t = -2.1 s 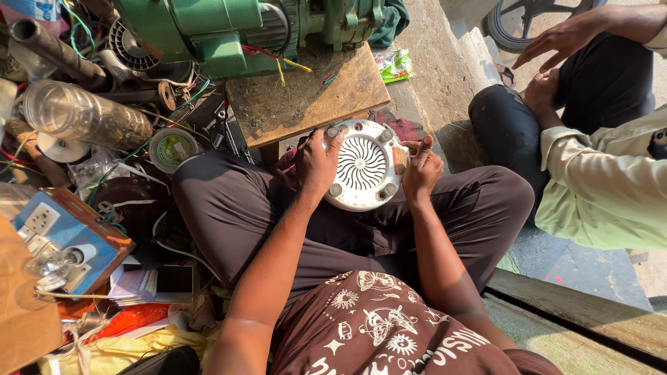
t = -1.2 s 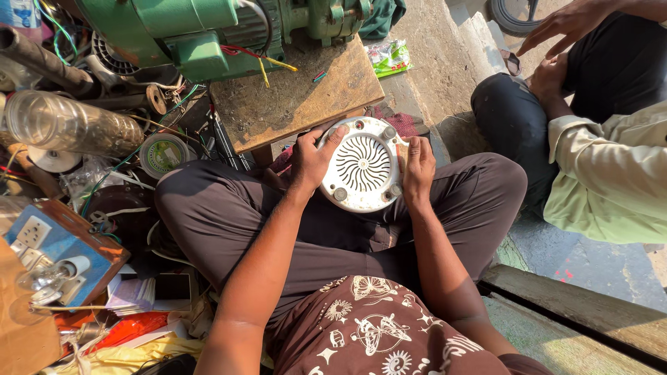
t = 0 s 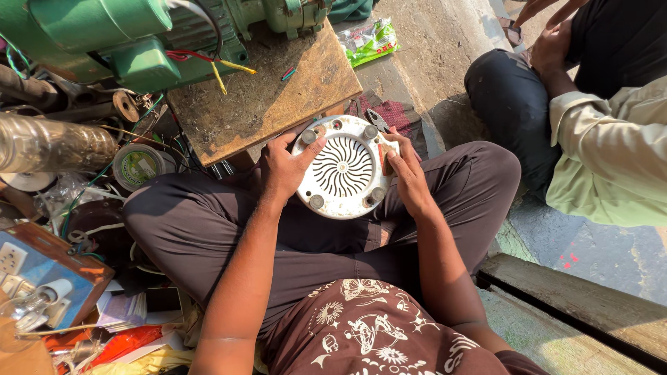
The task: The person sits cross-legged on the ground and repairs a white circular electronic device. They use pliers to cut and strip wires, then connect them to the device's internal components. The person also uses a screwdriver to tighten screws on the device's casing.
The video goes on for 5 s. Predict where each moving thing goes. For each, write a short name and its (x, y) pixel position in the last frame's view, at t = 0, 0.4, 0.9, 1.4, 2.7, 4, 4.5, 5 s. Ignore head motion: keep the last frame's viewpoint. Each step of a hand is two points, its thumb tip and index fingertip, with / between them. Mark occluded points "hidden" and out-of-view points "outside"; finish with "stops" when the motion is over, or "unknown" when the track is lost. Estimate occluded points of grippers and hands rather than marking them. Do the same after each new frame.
white round mixer base: (342, 168) (339, 168) (340, 167) (338, 167) (338, 168) (370, 151) (340, 166) (340, 168)
left hand: (324, 141)/(312, 130) (321, 232)/(285, 138) (321, 221)/(286, 140) (315, 218)/(285, 144) (319, 219)/(284, 146) (359, 186)/(328, 128) (312, 158)/(293, 136) (313, 156)/(294, 133)
right hand: (392, 150)/(385, 136) (386, 154)/(380, 137) (390, 184)/(384, 135) (389, 186)/(388, 139) (392, 186)/(389, 140) (426, 153)/(408, 115) (398, 167)/(387, 135) (386, 180)/(388, 133)

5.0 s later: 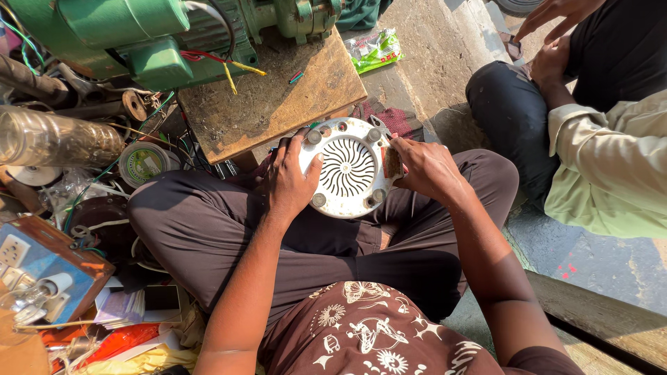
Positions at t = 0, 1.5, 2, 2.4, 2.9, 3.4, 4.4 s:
white round mixer base: (345, 169) (354, 164) (360, 163) (362, 162) (359, 163) stops
left hand: (319, 157)/(301, 134) (327, 154)/(316, 133) (338, 148)/(328, 122) (339, 148)/(330, 124) (338, 150)/(330, 125) (336, 151)/(326, 128) (334, 148)/(322, 125)
right hand: (390, 182)/(393, 136) (297, 221)/(289, 201) (285, 189)/(276, 172) (297, 196)/(284, 181) (344, 241)/(348, 224) (404, 212)/(421, 199) (394, 217)/(382, 188)

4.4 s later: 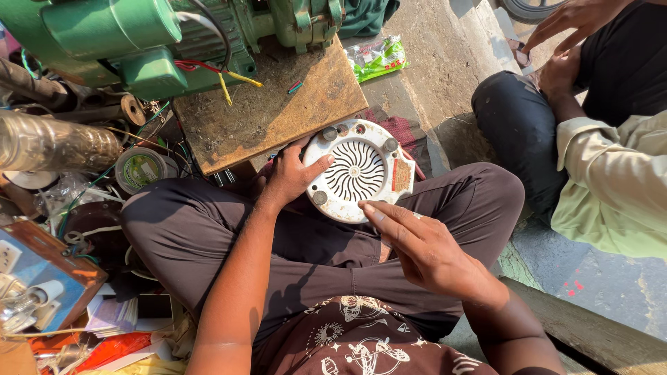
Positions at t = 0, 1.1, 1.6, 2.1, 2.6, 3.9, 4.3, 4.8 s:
white round mixer base: (355, 171) (357, 174) (357, 174) (363, 193) (357, 190) (357, 197) (350, 194) (347, 194)
red-handled screwdriver: hidden (384, 220) (381, 215) (389, 246) (390, 253) (386, 267) (382, 265) (380, 263)
left hand: (332, 159)/(321, 135) (333, 161)/(320, 134) (333, 162)/(322, 138) (337, 181)/(328, 145) (331, 180)/(321, 144) (331, 197)/(320, 160) (323, 188)/(313, 154) (319, 188)/(308, 154)
right hand: (388, 234)/(375, 206) (384, 231)/(386, 199) (378, 229)/(377, 200) (382, 251)/(381, 238) (395, 270)/(385, 255) (400, 304)/(373, 293) (392, 297)/(367, 274) (389, 297)/(361, 276)

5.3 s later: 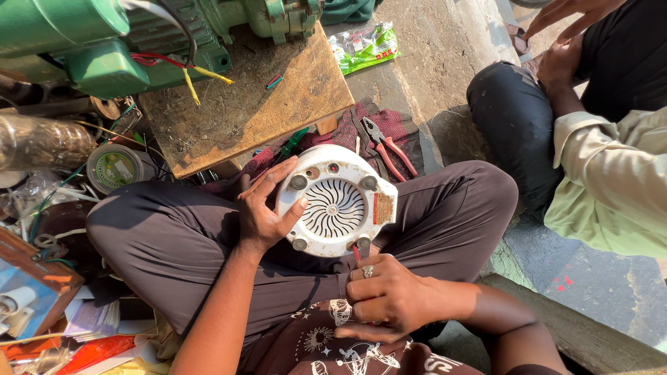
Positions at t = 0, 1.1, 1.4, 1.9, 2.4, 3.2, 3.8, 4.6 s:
white round mixer base: (333, 202) (333, 190) (335, 191) (335, 190) (332, 191) (340, 201) (333, 182) (299, 195)
red-handled screwdriver: (360, 261) (380, 262) (387, 255) (374, 253) (385, 227) (396, 229) (359, 249) (309, 221)
left hand: (304, 199)/(292, 161) (308, 177)/(297, 146) (309, 176)/(296, 148) (309, 177)/(301, 153) (305, 174)/(298, 151) (311, 186)/(308, 161) (294, 176)/(284, 168) (273, 181)/(269, 174)
right hand: (344, 334)/(369, 314) (349, 282)/(387, 266) (365, 235)/(378, 257) (348, 280)/(382, 257) (363, 204)/(368, 231) (381, 203)/(372, 223) (324, 234)/(348, 243) (280, 235)/(289, 209)

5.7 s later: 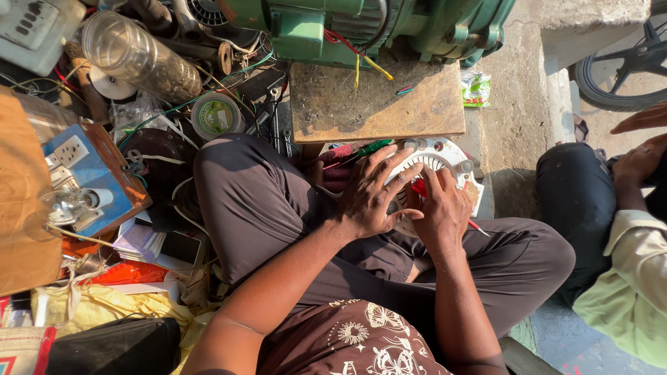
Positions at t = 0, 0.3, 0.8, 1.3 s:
right hand: (409, 192)/(423, 166) (408, 191)/(423, 165) (405, 193)/(422, 163) (409, 183)/(439, 152)

